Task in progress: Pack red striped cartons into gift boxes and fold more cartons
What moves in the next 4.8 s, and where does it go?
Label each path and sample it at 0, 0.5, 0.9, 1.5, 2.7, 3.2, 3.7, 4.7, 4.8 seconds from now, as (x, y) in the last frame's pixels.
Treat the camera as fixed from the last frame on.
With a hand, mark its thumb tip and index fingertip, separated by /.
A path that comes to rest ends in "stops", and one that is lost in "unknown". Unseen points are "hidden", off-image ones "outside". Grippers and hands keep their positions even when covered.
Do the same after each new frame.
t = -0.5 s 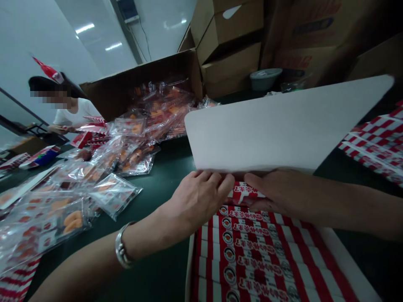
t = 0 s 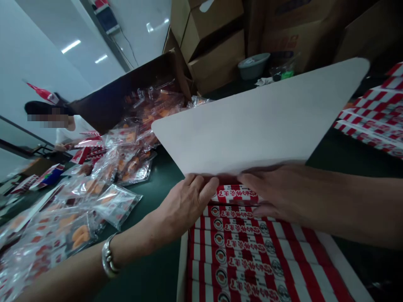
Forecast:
red striped gift box filled with cartons: (255, 226) (255, 226) (255, 226) (255, 226) (250, 217) (242, 215) (236, 214) (241, 233) (240, 230)
small red striped carton: (236, 192) (243, 196) (238, 194) (245, 196) (242, 193) (228, 185) (218, 179) (220, 185) (221, 186)
left hand: (199, 194)/(217, 180) (206, 200)/(219, 182) (230, 233)/(219, 194) (236, 234)/(227, 193) (190, 199)/(198, 185) unknown
right hand: (250, 205)/(245, 191) (274, 207)/(262, 189) (296, 217)/(260, 196) (300, 207)/(264, 196) (212, 209)/(200, 202) unknown

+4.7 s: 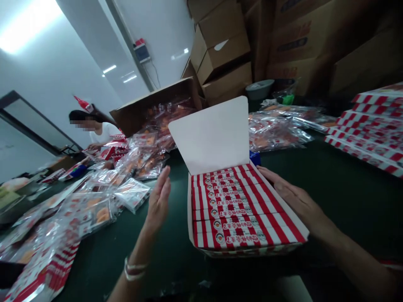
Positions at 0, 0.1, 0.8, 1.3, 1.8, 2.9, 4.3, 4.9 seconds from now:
red striped gift box filled with cartons: (233, 201) (233, 201) (227, 181) (229, 194) (230, 205) (224, 197) (224, 205) (224, 206)
left hand: (177, 181)/(177, 166) (186, 201)/(189, 186) (200, 176)/(200, 171) (196, 195)/(206, 186) (222, 243)/(227, 213) (225, 215)/(227, 206) (200, 207)/(205, 200) (197, 202)/(202, 200)
right hand: (275, 182)/(259, 169) (261, 193)/(247, 178) (254, 180)/(246, 149) (263, 182)/(245, 179) (265, 234)/(243, 220) (244, 210)/(239, 200) unknown

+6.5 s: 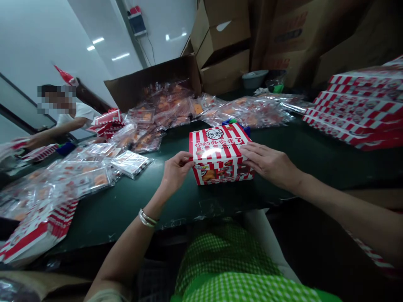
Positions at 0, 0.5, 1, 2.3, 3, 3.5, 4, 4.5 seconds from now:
red striped gift box filled with cartons: (220, 154) (222, 156) (225, 148) (219, 145) stops
blue tape dispenser: (237, 126) (237, 126) (237, 126) (275, 128) (279, 129) stops
strip of clear tape: hidden hidden hidden hidden hidden (295, 141) (237, 153) (228, 159)
left hand: (192, 162)/(193, 160) (195, 169)/(197, 165) (218, 161)/(223, 156) (218, 161)/(221, 158) (221, 160)/(224, 154) (220, 158)/(225, 152) (219, 158)/(223, 151) (219, 165)/(229, 155)
right hand: (245, 160)/(239, 151) (247, 160)/(241, 153) (249, 158)/(242, 154) (284, 121)/(286, 126) (300, 131)/(296, 135) (295, 136)/(292, 139) (243, 150)/(245, 163) (226, 152)/(229, 163)

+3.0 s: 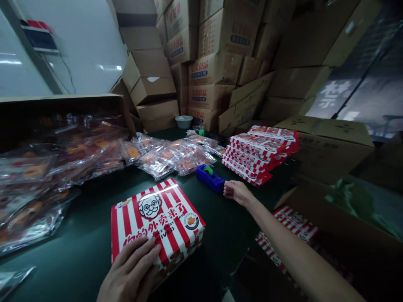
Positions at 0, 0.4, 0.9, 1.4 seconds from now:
strip of clear tape: hidden (222, 188) (177, 264) (168, 256)
left hand: (157, 269)/(162, 247) (157, 263)/(163, 244) (156, 259)/(160, 243) (158, 264)/(170, 243)
right hand: (223, 179)/(222, 182) (221, 182)/(220, 185) (183, 263)/(189, 276) (163, 254)/(169, 266)

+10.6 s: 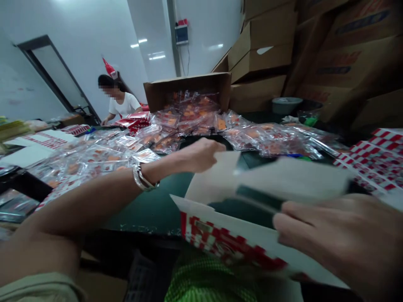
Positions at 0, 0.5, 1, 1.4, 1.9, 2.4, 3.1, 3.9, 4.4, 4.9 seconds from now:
red striped gift box with white bottom flaps: (258, 214) (241, 189) (239, 187) (241, 193) (250, 197) (247, 202) (243, 192) (255, 189) (222, 174) (253, 205)
left hand: (211, 165)/(219, 167) (190, 164)/(193, 159) (231, 171)/(233, 163) (242, 176)/(245, 173) (257, 193)/(255, 201) unknown

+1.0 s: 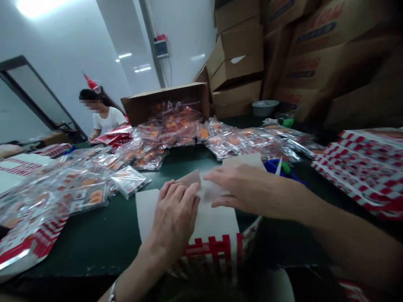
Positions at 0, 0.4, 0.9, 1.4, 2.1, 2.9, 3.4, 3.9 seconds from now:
red striped gift box with white bottom flaps: (205, 218) (209, 224) (222, 225) (219, 232) (217, 217) (225, 217) (200, 192) (228, 232)
left hand: (198, 198)/(202, 186) (205, 206)/(210, 201) (232, 215)/(232, 225) unknown
right hand: (222, 203)/(218, 191) (235, 165)/(237, 169) (202, 162)/(203, 161) (262, 265)/(245, 222) (250, 250)/(234, 217) (233, 204)/(230, 211) unknown

